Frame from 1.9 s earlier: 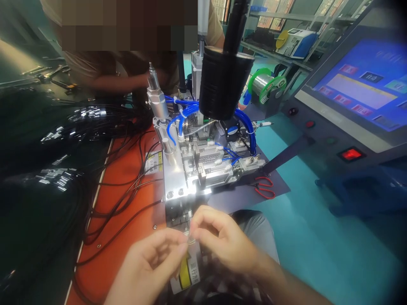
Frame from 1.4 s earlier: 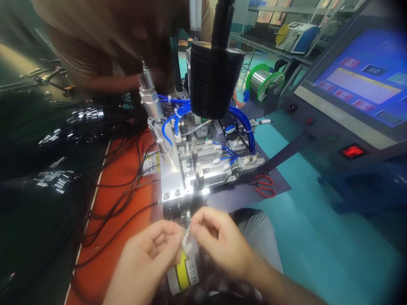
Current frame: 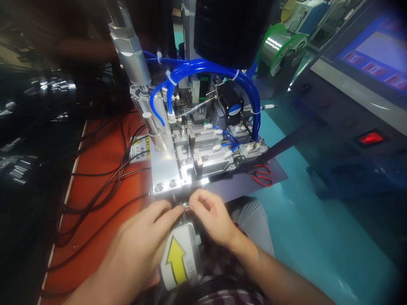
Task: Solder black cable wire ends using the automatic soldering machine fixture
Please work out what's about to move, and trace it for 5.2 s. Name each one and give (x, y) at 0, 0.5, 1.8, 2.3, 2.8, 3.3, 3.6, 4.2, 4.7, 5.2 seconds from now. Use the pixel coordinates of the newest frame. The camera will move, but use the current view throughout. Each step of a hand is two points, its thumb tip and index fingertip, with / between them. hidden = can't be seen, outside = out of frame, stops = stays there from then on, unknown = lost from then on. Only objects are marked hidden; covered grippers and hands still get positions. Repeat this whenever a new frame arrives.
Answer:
left hand: (163, 223)/(182, 210) (157, 234)/(181, 209) (157, 230)/(181, 210) (162, 237)/(184, 207) (162, 236)/(183, 207) (163, 237)/(183, 208) (158, 230)/(179, 210) (162, 236)/(181, 211) (159, 238)/(179, 211) (154, 234)/(177, 210)
right hand: (188, 201)/(195, 211) (188, 202)/(195, 211) (190, 201)/(194, 210) (190, 203)/(194, 212) (189, 202)/(194, 211) (190, 202)/(197, 214) (191, 202)/(196, 213) (189, 202)/(192, 209) (189, 207)/(191, 214) (195, 209)/(195, 218)

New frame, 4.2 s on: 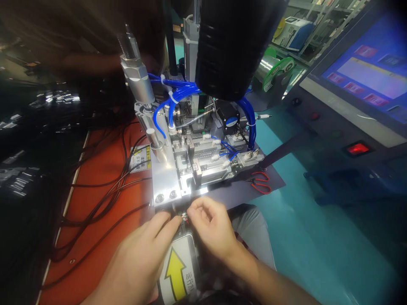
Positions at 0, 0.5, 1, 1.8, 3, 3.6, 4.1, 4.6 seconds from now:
left hand: (161, 248)/(180, 221) (158, 251)/(179, 221) (153, 246)/(176, 221) (158, 245)/(177, 221) (143, 244)/(170, 224) (120, 246)/(151, 229) (151, 234)/(178, 219) (151, 235)/(176, 219)
right hand: (189, 212)/(192, 219) (188, 218)/(191, 225) (195, 219)/(194, 229) (193, 219)/(193, 226) (188, 211)/(194, 223) (186, 211)/(192, 220) (188, 211)/(193, 222) (193, 205)/(193, 222)

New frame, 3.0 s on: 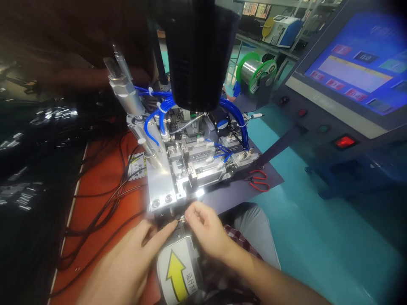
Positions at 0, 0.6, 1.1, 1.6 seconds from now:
left hand: (145, 248)/(169, 227) (123, 252)/(152, 233) (152, 238)/(177, 222) (151, 239)/(176, 222)

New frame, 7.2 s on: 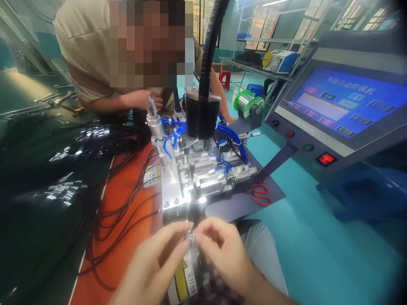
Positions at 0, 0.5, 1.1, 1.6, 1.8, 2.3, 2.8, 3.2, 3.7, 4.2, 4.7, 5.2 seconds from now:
black cable with stripped wire ends: (191, 237) (184, 238) (184, 241) (182, 239) (184, 240) (188, 243) (191, 251) (187, 244) (184, 243) stops
left hand: (187, 244)/(189, 230) (184, 238)/(183, 240) (186, 239)/(184, 243) (180, 239)/(182, 239) (183, 237)/(184, 241) (188, 243)/(186, 251) (196, 253)/(189, 258) (190, 246)/(183, 257) (185, 241)/(180, 251) (183, 238)/(177, 257) (187, 240)/(178, 260) (187, 245)/(181, 260)
right hand: (193, 236)/(197, 241) (188, 242)/(187, 247) (186, 244)/(188, 244) (185, 245)/(188, 252) (188, 247)/(190, 254) (192, 245)/(194, 249) (190, 247)/(194, 250) (188, 238)/(192, 242) (182, 244)/(189, 244) (180, 242)/(190, 246) (184, 239)/(195, 250) (185, 245)/(195, 254)

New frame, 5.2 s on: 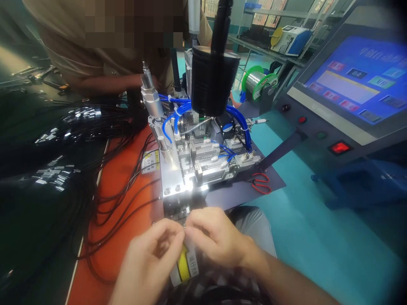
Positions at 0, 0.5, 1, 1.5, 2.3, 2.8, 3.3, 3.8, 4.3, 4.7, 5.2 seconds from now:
black cable with stripped wire ends: (184, 229) (184, 231) (187, 231) (186, 230) (186, 230) (186, 230) (186, 231) (188, 212) stops
left hand: (189, 232)/(183, 246) (190, 226)/(179, 242) (191, 229)/(182, 243) (193, 229)/(182, 245) (194, 228)/(185, 241) (190, 227)/(181, 243) (192, 229)/(182, 246) (178, 221)/(183, 220) (168, 226)/(184, 214) (164, 229)/(183, 213) (163, 234)/(183, 212)
right hand: (187, 232)/(197, 241) (188, 230)/(191, 235) (190, 227)/(194, 234) (189, 231)/(194, 238) (191, 234)/(192, 234) (186, 234)/(194, 234) (189, 231)/(196, 239) (195, 205)/(204, 214) (190, 206)/(196, 213) stops

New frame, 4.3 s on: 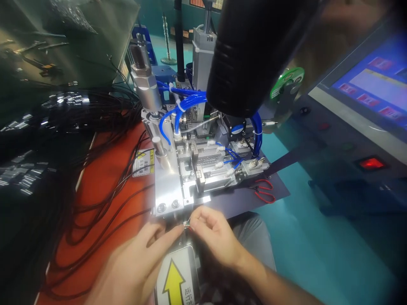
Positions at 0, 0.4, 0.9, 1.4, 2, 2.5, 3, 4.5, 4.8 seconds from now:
left hand: (160, 247)/(181, 230) (156, 249)/(179, 228) (154, 253)/(180, 227) (149, 258)/(179, 226) (154, 261)/(179, 227) (155, 253)/(180, 228) (161, 248)/(181, 228) stops

